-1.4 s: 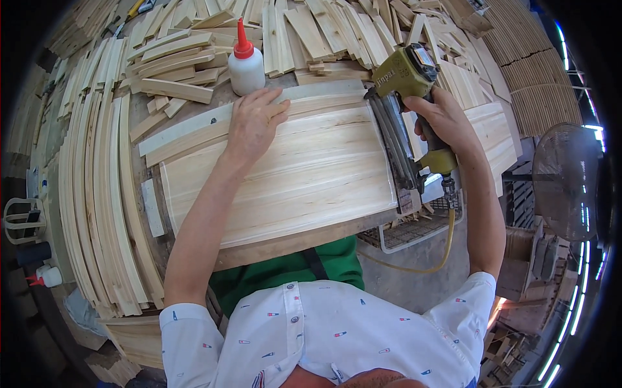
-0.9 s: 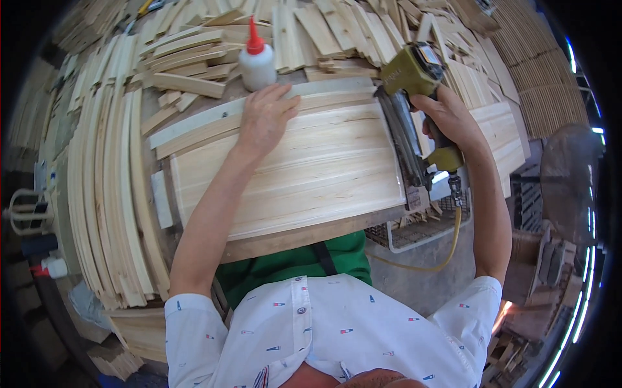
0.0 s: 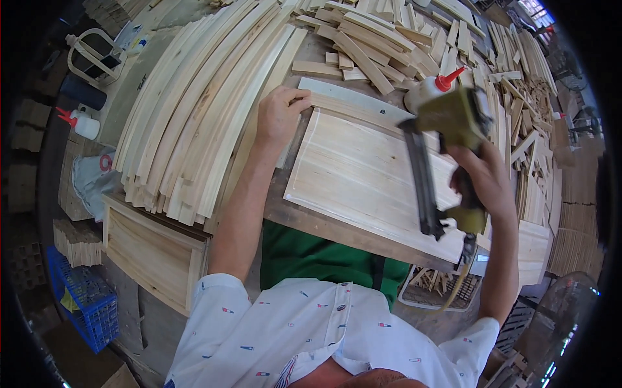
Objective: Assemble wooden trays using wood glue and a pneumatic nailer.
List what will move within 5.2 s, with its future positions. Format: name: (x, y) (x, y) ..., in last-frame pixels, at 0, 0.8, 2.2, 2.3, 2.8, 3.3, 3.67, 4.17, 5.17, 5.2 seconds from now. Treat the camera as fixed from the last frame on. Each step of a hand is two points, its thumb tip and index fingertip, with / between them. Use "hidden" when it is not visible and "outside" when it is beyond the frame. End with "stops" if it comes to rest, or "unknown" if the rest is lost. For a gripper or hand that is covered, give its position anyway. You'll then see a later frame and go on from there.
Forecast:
olive-green pneumatic nailer: (449, 147) (376, 106) (482, 178) (483, 179) (479, 175) (478, 173) (479, 174) (486, 178) (503, 238) (503, 236)
short wooden strip: (364, 62) (364, 62) (364, 62) (364, 62) (364, 62) (367, 46) (301, 138) (305, 144) stops
left hand: (308, 102)/(306, 95) (312, 102)/(311, 91) (303, 100)/(302, 91) (304, 100)/(303, 92) (368, 74)/(347, 52) (377, 61)/(345, 43) (298, 160)/(289, 127) (298, 161)/(296, 136) (447, 172)/(441, 145) (435, 191)/(432, 163)
right hand: (454, 147)/(453, 151) (368, 103)/(378, 110) (484, 177)/(482, 182) (483, 178)/(482, 181) (479, 177)/(480, 180) (477, 171)/(478, 174) (481, 173)/(480, 177) (489, 179)/(487, 185) (504, 236)/(502, 234) (504, 236)/(502, 234)

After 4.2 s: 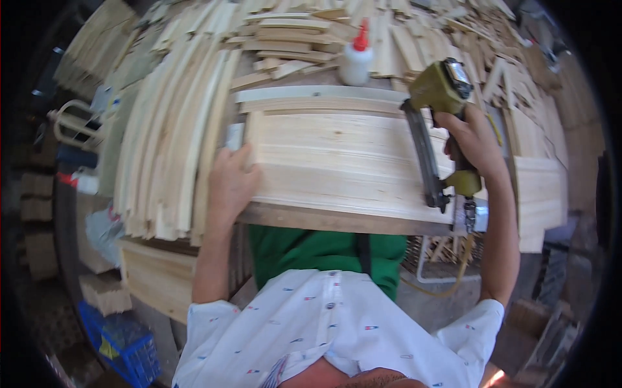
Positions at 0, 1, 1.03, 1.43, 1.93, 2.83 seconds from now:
olive-green pneumatic nailer: (440, 118) (493, 178) stops
short wooden strip: hidden (398, 96) (393, 107) (389, 138) (429, 168) (448, 170)
left hand: (252, 167)/(245, 146) (403, 129)/(389, 105) (396, 153)/(384, 126) (398, 155)/(385, 127) (434, 178)/(429, 150) (443, 215)/(449, 172)
right hand: (443, 117)/(446, 125) (492, 174)/(491, 174) stops

